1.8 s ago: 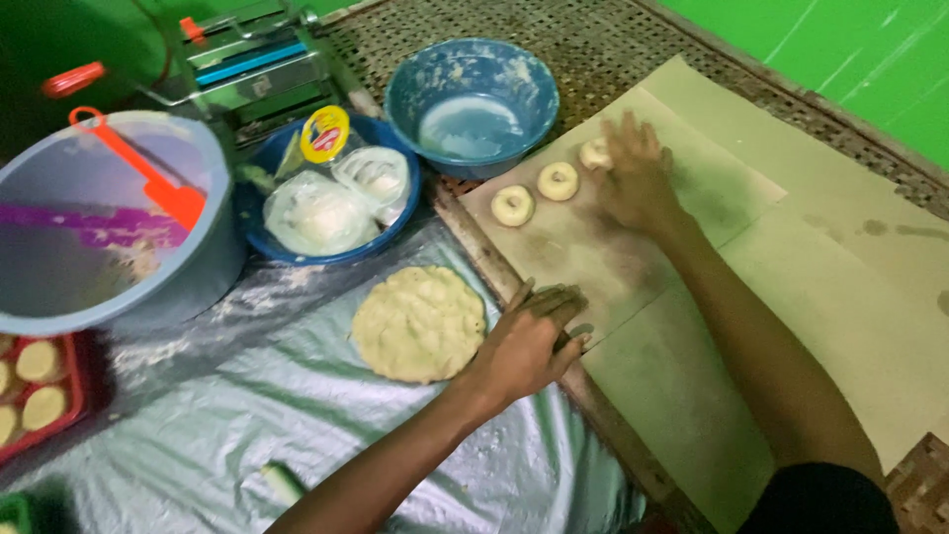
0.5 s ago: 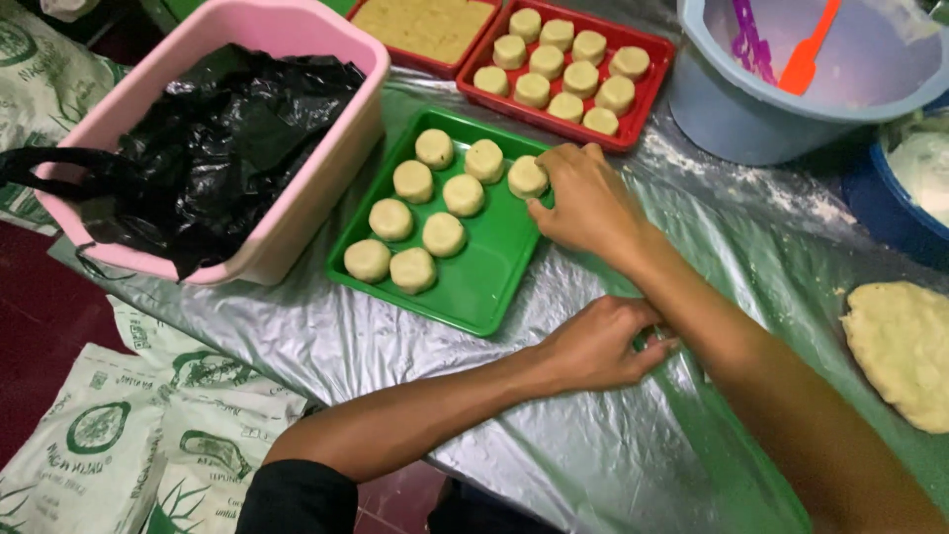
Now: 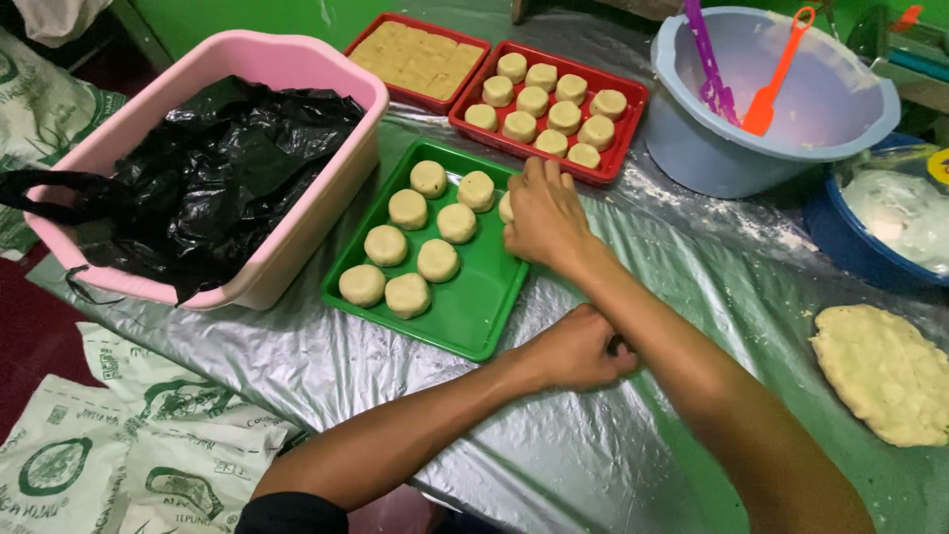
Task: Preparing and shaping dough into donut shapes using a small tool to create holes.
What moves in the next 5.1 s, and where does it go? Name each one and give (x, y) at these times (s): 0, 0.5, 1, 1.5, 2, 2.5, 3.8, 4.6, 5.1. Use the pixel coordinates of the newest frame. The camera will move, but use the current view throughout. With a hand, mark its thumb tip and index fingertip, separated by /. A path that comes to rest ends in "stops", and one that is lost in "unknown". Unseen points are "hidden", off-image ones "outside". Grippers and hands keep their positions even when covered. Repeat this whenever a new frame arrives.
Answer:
dough ball shaped into a ring: (509, 208) (510, 219) (531, 224) (696, 310) (673, 294) (681, 347) (689, 350) stops
small white plastic tube: (684, 358) (684, 358) (684, 358) (684, 358) (691, 356) (748, 321) (709, 331) stops
left hand: (630, 363)/(619, 357) (630, 364)/(618, 356) (629, 352)/(636, 355) (690, 301)/(678, 294) (701, 319)/(675, 258) (690, 379)/(691, 333) (700, 349)/(701, 321) (701, 349)/(703, 332) (703, 351)/(707, 331)
right hand: (512, 227)/(519, 190) (504, 236)/(503, 206) (523, 241)/(531, 207) (709, 303)/(700, 278) (681, 364)/(694, 339) (755, 325)/(770, 290) (729, 333)/(720, 308) (720, 337)/(716, 317) (710, 334)/(709, 316)

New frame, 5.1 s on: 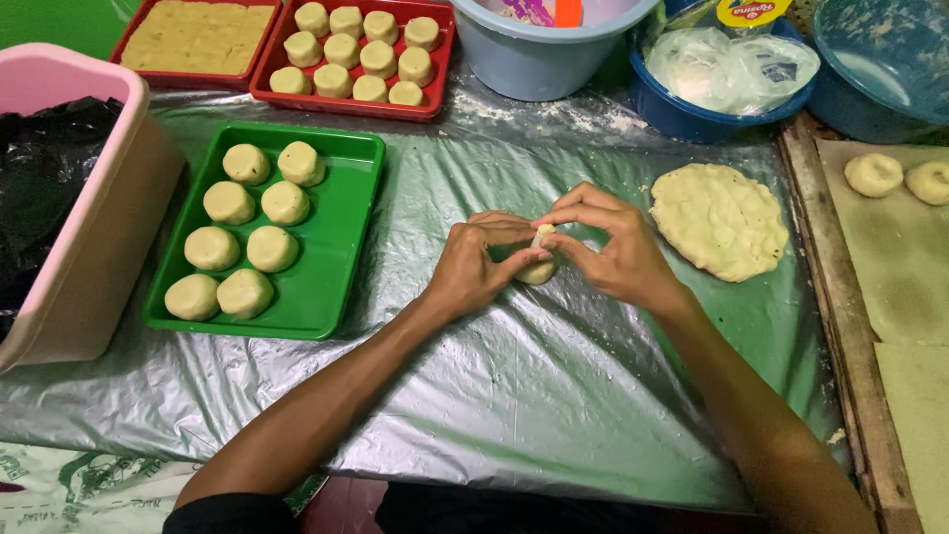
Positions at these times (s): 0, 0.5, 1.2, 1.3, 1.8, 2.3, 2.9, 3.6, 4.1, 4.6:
small dough scrap: hidden hidden hidden hidden (542, 234) (546, 234) (547, 233) (597, 196) (703, 209) hidden
left hand: (546, 257)/(547, 237) (544, 257)/(547, 233) (541, 262)/(542, 240) (540, 260)/(540, 242) (537, 299)/(539, 209) (536, 299)/(539, 208) (546, 277)/(544, 245) (538, 264)/(537, 247) (534, 267)/(533, 251) (529, 264)/(530, 248)
right hand: (541, 239)/(537, 223) (538, 243)/(537, 227) (537, 249)/(534, 230) (535, 247)/(534, 229) (532, 250)/(536, 235) (535, 248)/(538, 236) (538, 244)/(538, 229) (593, 203)/(582, 210) (712, 223)/(700, 207) (701, 219)/(729, 203)

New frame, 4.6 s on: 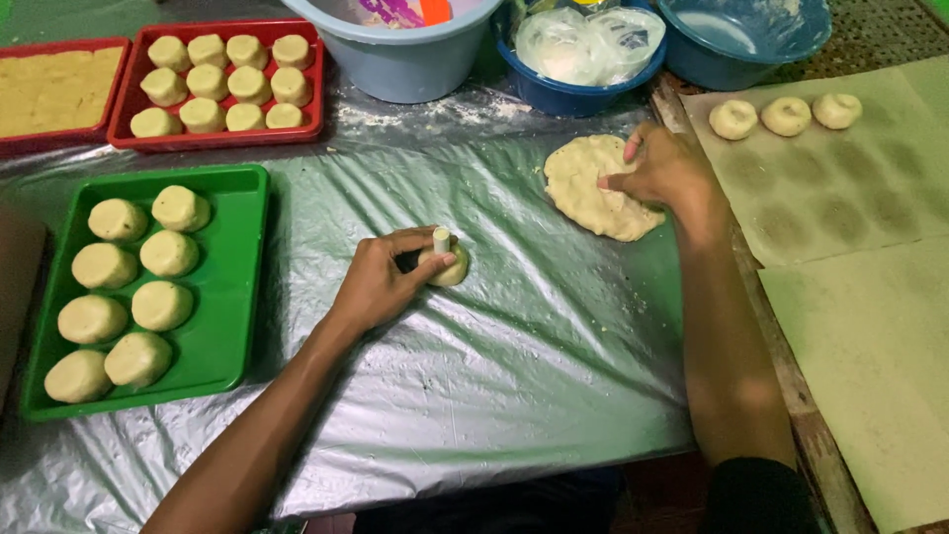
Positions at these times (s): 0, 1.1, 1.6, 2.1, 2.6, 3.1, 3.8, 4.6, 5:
small white plastic tube: (442, 242) (445, 244) (450, 248) (455, 248) (451, 251) (449, 254) (464, 221) (499, 261) (498, 256)
left hand: (449, 264)/(448, 248) (453, 263)/(448, 247) (463, 304)/(451, 236) (465, 297)/(453, 241) (466, 297)/(455, 239) (467, 299)/(454, 242) (467, 295)/(440, 239) (463, 286)/(443, 256) (451, 293)/(452, 267)
right hand: (607, 188)/(630, 169) (617, 182)/(636, 169) (609, 137)/(613, 126) (451, 253)/(429, 230) (455, 256)/(436, 233) (444, 266)/(443, 238) (457, 217)/(463, 193) (482, 250)/(478, 233) (481, 260)/(477, 227)

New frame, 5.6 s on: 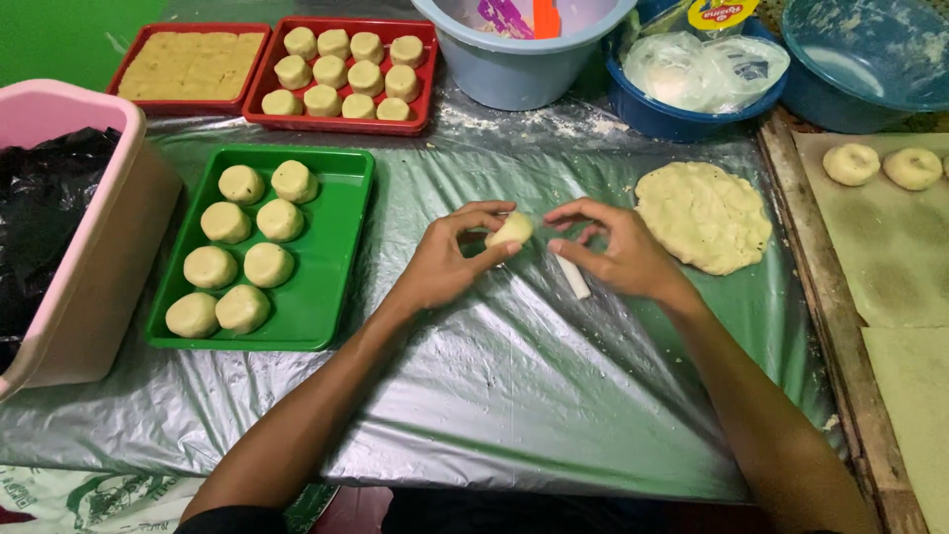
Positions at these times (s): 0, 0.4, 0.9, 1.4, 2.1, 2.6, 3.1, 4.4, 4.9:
dough ball shaped into a ring: (510, 231) (529, 248) (537, 233) (530, 244) (532, 251) (610, 217) outside outside outside
left hand: (520, 248)/(509, 234) (534, 275)/(520, 247) (513, 224)/(503, 194) (498, 223)/(505, 205) (524, 257)/(516, 206) (606, 215)/(585, 168) (827, 251)/(845, 240) (870, 329)/(878, 313) (867, 331)/(875, 313)
right hand: (553, 251)/(547, 219) (540, 269)/(526, 215) (531, 258)/(539, 202) (540, 277)/(530, 212) (524, 281)/(529, 218) (613, 261)/(592, 191) (914, 259)/outside outside outside

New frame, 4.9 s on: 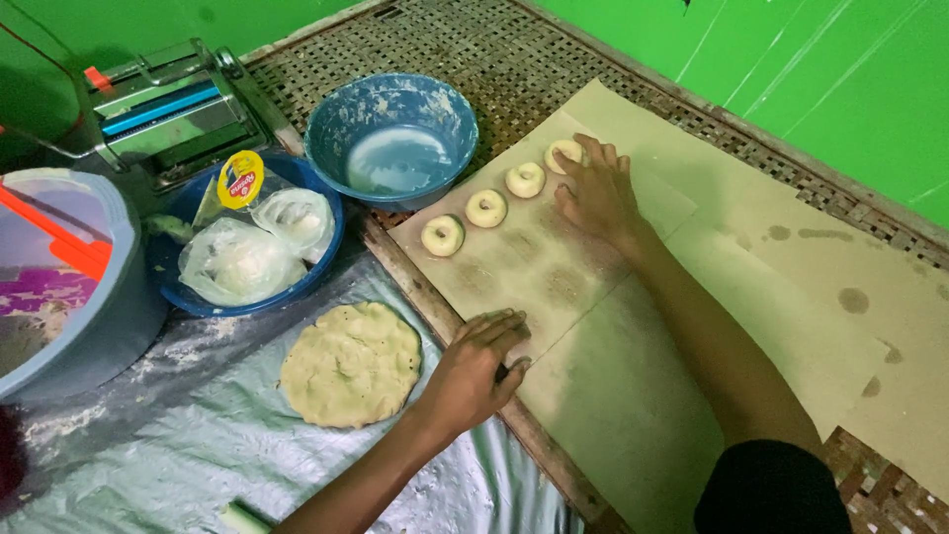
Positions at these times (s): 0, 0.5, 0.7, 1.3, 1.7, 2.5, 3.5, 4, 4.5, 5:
left hand: (528, 364)/(526, 339) (524, 366)/(526, 342) (526, 395)/(526, 376) outside outside outside outside outside outside outside
right hand: (562, 189)/(558, 155) (569, 180)/(580, 139) (543, 198)/(551, 165) (439, 300)/(447, 291) outside outside outside outside outside outside

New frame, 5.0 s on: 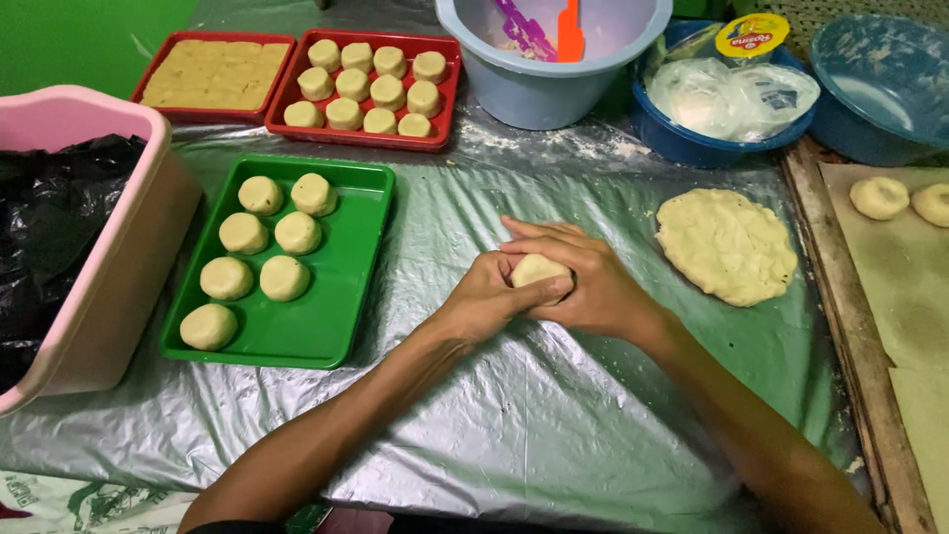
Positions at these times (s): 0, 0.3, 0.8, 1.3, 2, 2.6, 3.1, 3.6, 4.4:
small white plastic tube: (600, 292) (600, 292) (600, 292) (600, 292) (570, 232) (535, 255) stops
round dough ball: (540, 277) (521, 277) (522, 271) (516, 262) (528, 272) (531, 272) (529, 275) stops
left hand: (565, 283)/(562, 279) (549, 255)/(549, 277) (546, 281)/(534, 249) (552, 290)/(531, 247) (538, 300)/(529, 251) (545, 300)/(529, 253) (542, 281)/(532, 247) (533, 269)/(531, 251) (533, 274)/(533, 252)
right hand: (512, 307)/(508, 248) (524, 319)/(511, 242) (527, 306)/(520, 250) (579, 265)/(600, 252) (572, 235)/(577, 196) (534, 254)/(527, 224) (533, 256)/(529, 237) stops

